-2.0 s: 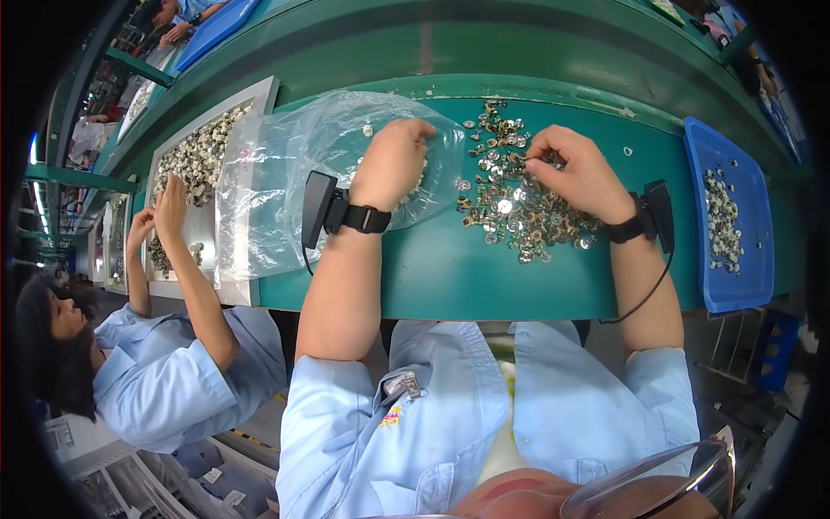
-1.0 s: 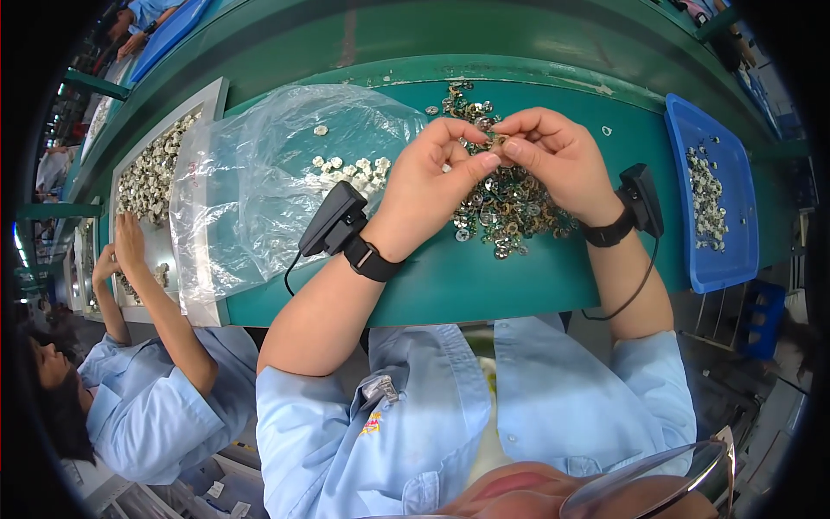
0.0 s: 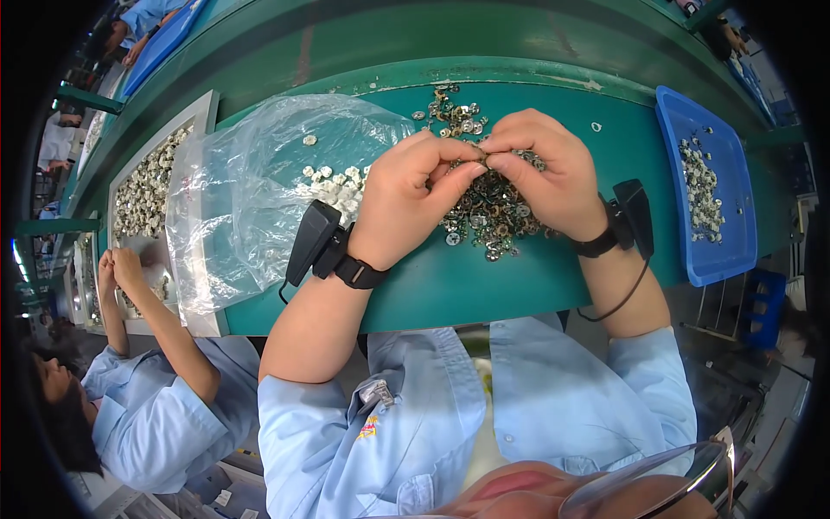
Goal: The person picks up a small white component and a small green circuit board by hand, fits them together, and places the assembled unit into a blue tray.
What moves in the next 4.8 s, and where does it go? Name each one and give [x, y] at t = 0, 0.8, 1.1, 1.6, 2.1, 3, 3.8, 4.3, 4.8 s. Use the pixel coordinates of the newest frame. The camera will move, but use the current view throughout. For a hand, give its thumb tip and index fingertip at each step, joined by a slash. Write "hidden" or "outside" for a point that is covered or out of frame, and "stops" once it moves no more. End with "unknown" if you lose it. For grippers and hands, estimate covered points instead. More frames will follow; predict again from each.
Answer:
small white plastic component: [438, 162] [458, 149] [446, 153] hidden hidden hidden [486, 138] [492, 145] [484, 170]
small round green circuit board: [481, 156] [469, 155] [453, 158] [512, 186] hidden hidden [472, 145] [474, 158] [476, 176]
left hand: [474, 171]/[468, 153] [465, 163]/[465, 137] [452, 160]/[464, 146] [511, 200]/[517, 182] [502, 173]/[509, 167] [482, 152]/[487, 135] [458, 159]/[468, 136] [463, 168]/[465, 145] [470, 181]/[473, 160]
right hand: [498, 162]/[490, 142] [487, 172]/[482, 160] [475, 182]/[470, 164] [483, 184]/[484, 159] [494, 164]/[480, 142] [510, 139]/[494, 125] [495, 141]/[484, 128] [496, 159]/[490, 134] [489, 189]/[488, 162]

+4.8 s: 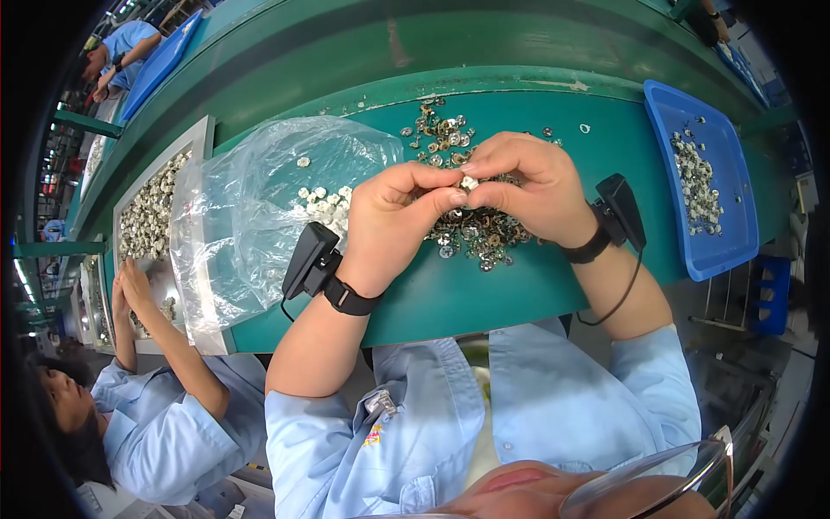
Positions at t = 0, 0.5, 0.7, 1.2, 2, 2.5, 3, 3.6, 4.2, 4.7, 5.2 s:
small white plastic component: [469, 183] [466, 178] [456, 186] [457, 186] [458, 187] [466, 196] [472, 196] [472, 211] [479, 210] [461, 206] hidden
small round green circuit board: [462, 189] [462, 187] [457, 192] [454, 185] [463, 195] [470, 203] [473, 203] [472, 217] [481, 215] [459, 211] hidden
left hand: [456, 195]/[458, 174] [459, 195]/[456, 179] [458, 202]/[453, 188] [458, 195]/[448, 182] [460, 205]/[445, 200] [460, 203]/[461, 201] [454, 191]/[470, 191] [456, 206]/[471, 195] [459, 204]/[477, 200] [453, 196]/[470, 192] [444, 210]/[460, 205]
right hand: [475, 202]/[472, 175] [474, 189]/[472, 175] [474, 195]/[470, 182] [472, 191]/[464, 179] [474, 198]/[460, 188] [474, 215]/[468, 191] [472, 219]/[468, 187] [471, 229]/[468, 194] [472, 228]/[469, 195] [463, 226]/[462, 196] [454, 239]/[460, 213]

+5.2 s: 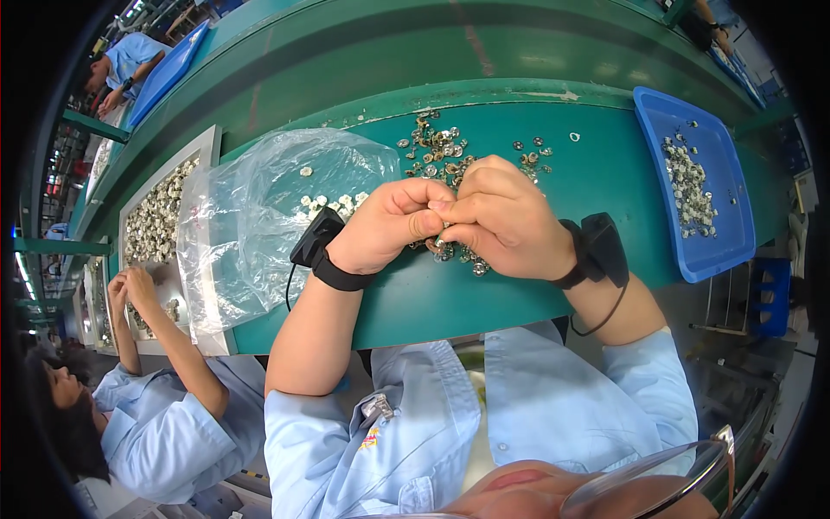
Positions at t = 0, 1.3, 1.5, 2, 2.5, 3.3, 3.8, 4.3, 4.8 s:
small white plastic component: hidden hidden hidden hidden hidden [434, 188] [428, 188] [422, 188] [454, 185]
small round green circuit board: hidden hidden hidden [458, 151] [451, 169] [447, 182] [450, 174] [432, 191] [439, 187]
left hand: [436, 215]/[452, 210] [372, 204]/[370, 187] [372, 198]/[379, 184] [403, 168]/[402, 160] [439, 182]/[439, 172] [451, 190]/[450, 169] [441, 196]/[438, 174] [429, 202]/[423, 178] [435, 198]/[439, 175]
right hand: [445, 242]/[450, 217] [511, 114]/[500, 111] [459, 175]/[455, 160] [470, 159]/[466, 151] [471, 162]/[454, 152] [464, 189]/[461, 177] [465, 188]/[467, 175] [452, 204]/[448, 186] [460, 201]/[454, 179]

